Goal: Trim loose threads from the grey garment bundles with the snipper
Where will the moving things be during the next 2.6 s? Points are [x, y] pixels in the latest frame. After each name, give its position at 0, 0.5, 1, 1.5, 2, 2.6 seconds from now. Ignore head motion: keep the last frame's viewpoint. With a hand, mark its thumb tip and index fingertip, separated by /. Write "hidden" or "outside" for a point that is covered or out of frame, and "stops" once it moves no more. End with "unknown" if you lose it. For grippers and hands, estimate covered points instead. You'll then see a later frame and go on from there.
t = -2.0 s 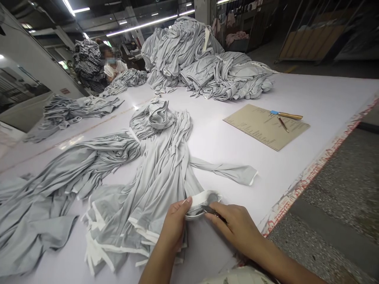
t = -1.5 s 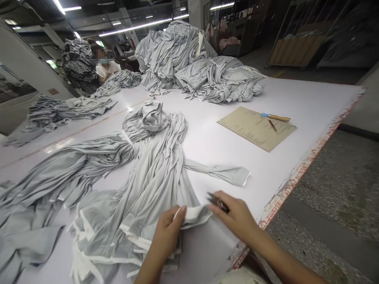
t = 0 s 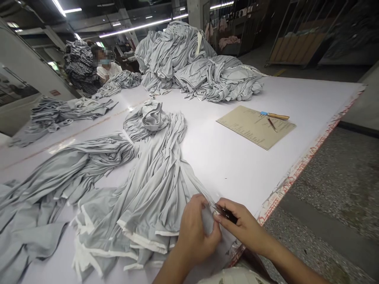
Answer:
black thread snipper: [226, 213] [219, 221] [219, 221] [218, 221] [219, 221] [217, 216]
left hand: [212, 219]/[211, 209] [195, 213]/[199, 208] [195, 218]/[201, 213] [195, 219]/[199, 214] [197, 217]/[198, 211] [197, 203]/[199, 222]
right hand: [215, 214]/[219, 220] [212, 224]/[216, 228] [211, 220]/[216, 230] [211, 220]/[218, 231] [207, 224]/[213, 225] [208, 218]/[216, 225]

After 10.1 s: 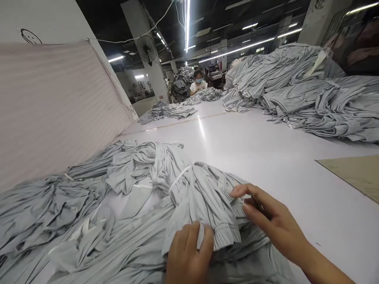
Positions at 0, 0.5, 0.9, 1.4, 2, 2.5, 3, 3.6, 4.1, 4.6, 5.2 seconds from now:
black thread snipper: [256, 205] [229, 244] [218, 242] [218, 242] [230, 251] [253, 227] [251, 261] [223, 277] [225, 277] [222, 280] [222, 283]
tied bundle of grey garments: [195, 221] [198, 223] [197, 223] [195, 224] [193, 230] [195, 234] [196, 235] [192, 234] [191, 235] stops
left hand: [197, 240]/[208, 228] [194, 250]/[195, 237] [199, 247]/[198, 238] [196, 251]/[198, 238] [162, 220]/[163, 208] [158, 245]/[154, 224] [191, 255]/[191, 256] [198, 260]/[200, 247] [198, 263]/[199, 251] [200, 267]/[205, 254] [197, 263]/[198, 250]
right hand: [239, 201]/[231, 196] [221, 244]/[232, 257] [212, 243]/[220, 252] [215, 243]/[223, 254] [211, 281]/[210, 240] [256, 231]/[235, 218] [246, 265]/[232, 244] [217, 281]/outside [216, 281]/outside outside [216, 283]/outside

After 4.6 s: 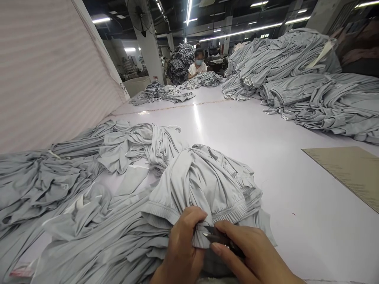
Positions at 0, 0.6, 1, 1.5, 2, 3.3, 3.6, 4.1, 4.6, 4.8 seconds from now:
black thread snipper: [221, 238] [221, 240] [224, 235] [241, 224] [213, 236] [264, 179] [228, 167] [251, 194] [217, 218] [207, 210]
tied bundle of grey garments: [192, 204] [191, 205] [192, 204] [192, 206] [192, 208] [199, 193] [195, 194] [200, 201] [191, 205] [190, 207]
left hand: [200, 229]/[208, 218] [198, 226]/[202, 215] [195, 228]/[196, 214] [191, 200]/[180, 224] [200, 208]/[187, 233] [68, 126]/[77, 134] [214, 192]/[211, 178] [224, 221]/[221, 208] [146, 196]/[148, 185] [152, 196]/[154, 187]
right hand: [216, 242]/[215, 245] [217, 240]/[213, 244] [212, 239]/[217, 233] [225, 219]/[225, 218] [209, 238]/[212, 247] [252, 178]/[251, 187] [221, 166]/[223, 165] [236, 188]/[236, 190] [210, 224]/[206, 207] [208, 213]/[199, 196]

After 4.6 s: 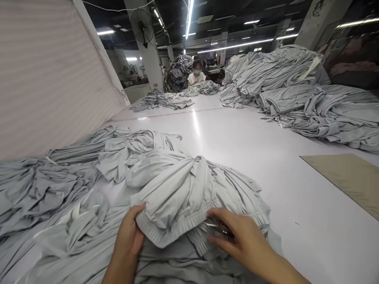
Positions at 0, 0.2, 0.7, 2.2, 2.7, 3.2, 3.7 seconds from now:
black thread snipper: [220, 228] [210, 220] [276, 180] [226, 239] [223, 237] [224, 237] [231, 235]
left hand: [148, 204]/[149, 193] [153, 204]/[155, 195] [167, 218]/[165, 202] [210, 232]/[200, 233] [210, 234]/[200, 235] [209, 234]/[198, 235] [195, 202]/[192, 229]
right hand: [213, 236]/[209, 217] [211, 223]/[202, 204] [266, 187]/[265, 184] [223, 243]/[220, 247] [218, 237]/[221, 254] [221, 240]/[220, 252] [224, 236]/[223, 241]

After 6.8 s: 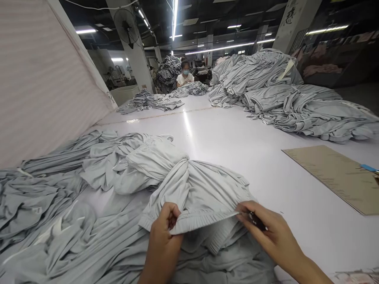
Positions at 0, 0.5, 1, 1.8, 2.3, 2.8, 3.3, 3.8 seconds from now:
black thread snipper: [255, 219] [215, 240] [217, 238] [216, 242] [216, 243] [213, 250] [215, 241] [215, 245]
left hand: [187, 220]/[183, 224] [202, 238]/[191, 237] [202, 237]/[192, 240] [201, 239]/[192, 243] [200, 238]/[191, 243] [193, 244]/[191, 252] [199, 242]/[189, 249] [200, 241]/[189, 249]
right hand: [239, 216]/[237, 216] [209, 246]/[211, 253] [210, 239]/[217, 255] [210, 244]/[216, 261] [210, 244]/[215, 261] [208, 253]/[211, 266] [209, 242]/[213, 257] [208, 244]/[212, 260]

